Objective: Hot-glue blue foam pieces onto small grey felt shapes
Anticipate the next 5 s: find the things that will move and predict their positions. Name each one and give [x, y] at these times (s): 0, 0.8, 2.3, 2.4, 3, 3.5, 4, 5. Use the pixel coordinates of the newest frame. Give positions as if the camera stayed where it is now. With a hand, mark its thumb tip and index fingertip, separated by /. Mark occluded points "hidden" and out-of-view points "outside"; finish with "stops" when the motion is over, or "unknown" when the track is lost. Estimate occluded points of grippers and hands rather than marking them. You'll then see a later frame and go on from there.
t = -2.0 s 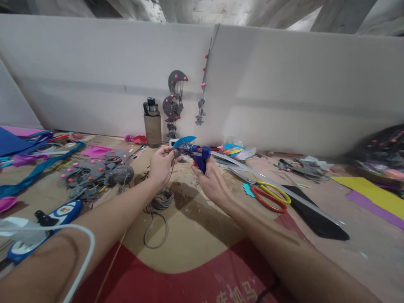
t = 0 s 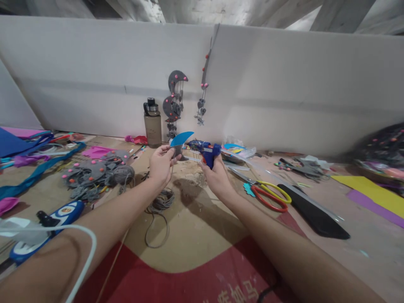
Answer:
blue hot glue gun: [208, 151] [204, 164] stops
grey felt shape with blue foam piece: [180, 141] [193, 146] [198, 148] [199, 148] [200, 148] [197, 147] [197, 146] [189, 151]
left hand: [176, 148]/[172, 148] [185, 151]/[184, 146] [189, 151]/[187, 150] [190, 151]/[188, 151] [191, 152]/[190, 152] [189, 149]/[189, 150] [188, 147]/[189, 149] [198, 160]/[196, 155]
right hand: [202, 161]/[204, 154] [185, 160]/[190, 154] [204, 151]/[201, 152] [204, 151]/[201, 152] [204, 150]/[204, 154] [202, 150]/[202, 153] [200, 149]/[202, 155] [194, 155]/[191, 157]

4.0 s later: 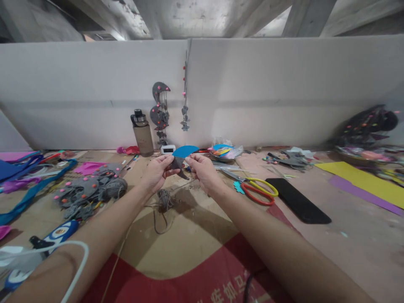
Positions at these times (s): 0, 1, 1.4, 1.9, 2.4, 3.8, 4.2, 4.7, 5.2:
grey felt shape with blue foam piece: [183, 155] [176, 160] [175, 155] [178, 157] [178, 156] [145, 141] [170, 147] [176, 149] [166, 145]
left hand: [175, 156]/[176, 158] [186, 167]/[184, 163] [177, 160]/[177, 159] [181, 162]/[181, 164] [180, 161]/[182, 163] [146, 144]/[145, 144] [168, 151]/[168, 150] [180, 153]/[175, 156] [168, 149]/[165, 152]
right hand: [185, 157]/[189, 162] [182, 163]/[179, 165] [183, 163]/[182, 160] [187, 160]/[186, 162] [188, 158]/[186, 160] [173, 216]/[186, 218] [185, 155]/[182, 146] [188, 150]/[187, 156] [194, 150]/[193, 153]

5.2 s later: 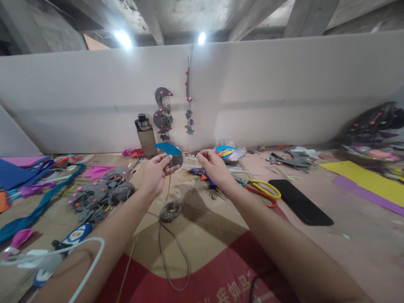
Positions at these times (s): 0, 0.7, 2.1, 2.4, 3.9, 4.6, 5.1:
blue hot glue gun: [201, 173] [203, 168] [191, 162] [191, 162] [195, 158] [195, 160] [198, 158]
grey felt shape with blue foam piece: [171, 152] [163, 150] [165, 151] [165, 151] [162, 149] stops
left hand: [173, 156]/[170, 158] [166, 154]/[164, 155] [170, 156]/[167, 157] [170, 156]/[167, 158] [165, 155]/[162, 154] stops
right hand: [198, 156]/[197, 158] [204, 175]/[205, 174] [188, 174]/[188, 173] [188, 174]/[188, 174] [192, 170]/[192, 169] [191, 171]/[190, 170] [194, 170]/[194, 165]

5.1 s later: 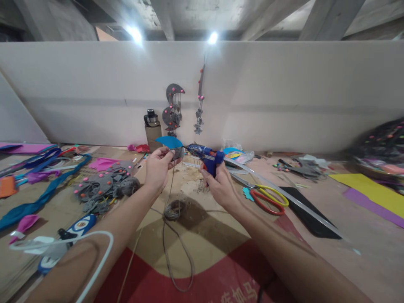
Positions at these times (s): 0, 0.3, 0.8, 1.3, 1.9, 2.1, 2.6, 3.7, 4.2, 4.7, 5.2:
blue hot glue gun: [210, 157] [212, 156] [202, 175] stops
grey felt shape with blue foam piece: [172, 146] [173, 145] [179, 148] [183, 148] [186, 152] [187, 151] [188, 152] [185, 152] [185, 152] [193, 153] [193, 153]
left hand: [175, 151]/[171, 150] [176, 151]/[172, 151] [181, 154]/[178, 154] [185, 155]/[182, 155] [188, 156]/[183, 156] [187, 156]/[183, 156] [190, 158]/[186, 156] [183, 156]/[183, 156] [184, 156]/[183, 156] [198, 166]/[192, 158] [198, 164]/[191, 159]
right hand: [204, 169]/[204, 164] [206, 166]/[207, 163] [205, 170]/[208, 170] [192, 159]/[191, 161] [201, 155]/[200, 155] [200, 155]/[198, 156] [200, 155]/[199, 159] [196, 157]/[196, 158] stops

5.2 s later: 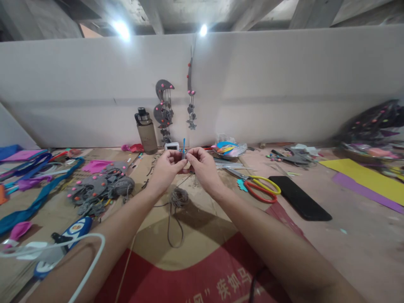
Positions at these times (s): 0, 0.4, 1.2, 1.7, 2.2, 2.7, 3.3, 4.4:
grey felt shape with blue foam piece: [184, 149] [185, 149] [171, 144] [152, 146] [157, 152] [162, 157] stops
loose coil of grey yarn: [179, 198] [179, 198] [179, 198] [179, 198] [168, 268] [158, 266] [160, 264] [167, 252]
left hand: [189, 160]/[183, 156] [186, 158]/[183, 155] [166, 148]/[164, 151] [148, 150]/[146, 152] unknown
right hand: [187, 154]/[188, 155] [186, 156]/[184, 156] [181, 161]/[179, 162] [195, 163]/[187, 169] [173, 266]/[161, 284] [138, 263]/[138, 260] [139, 253]/[140, 252] [161, 210]/[161, 211]

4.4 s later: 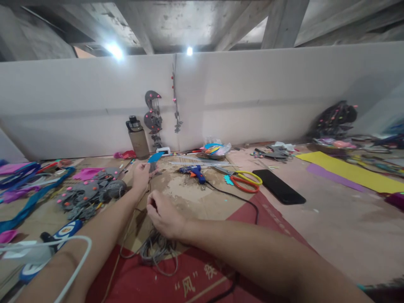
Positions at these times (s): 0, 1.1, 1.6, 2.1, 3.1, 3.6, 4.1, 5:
blue hot glue gun: [194, 172] [194, 172] [194, 172] [194, 172] [192, 171] [190, 157] [180, 167] [179, 170]
grey felt shape with blue foam piece: [155, 160] [154, 161] [156, 155] [174, 159] [157, 161] [159, 163] [163, 163] [164, 164]
left hand: [150, 162]/[150, 164] [151, 163]/[149, 165] [152, 158]/[151, 160] [168, 160]/[168, 162] [155, 165]/[153, 167] [158, 166]/[154, 168] [161, 167]/[159, 170] [162, 168]/[160, 170]
right hand: [150, 205]/[150, 205] [159, 194]/[163, 191] [165, 183]/[167, 188] [168, 175]/[172, 170] [197, 178]/[199, 176] [188, 168]/[188, 159] [177, 177]/[176, 173] [176, 178]/[175, 176]

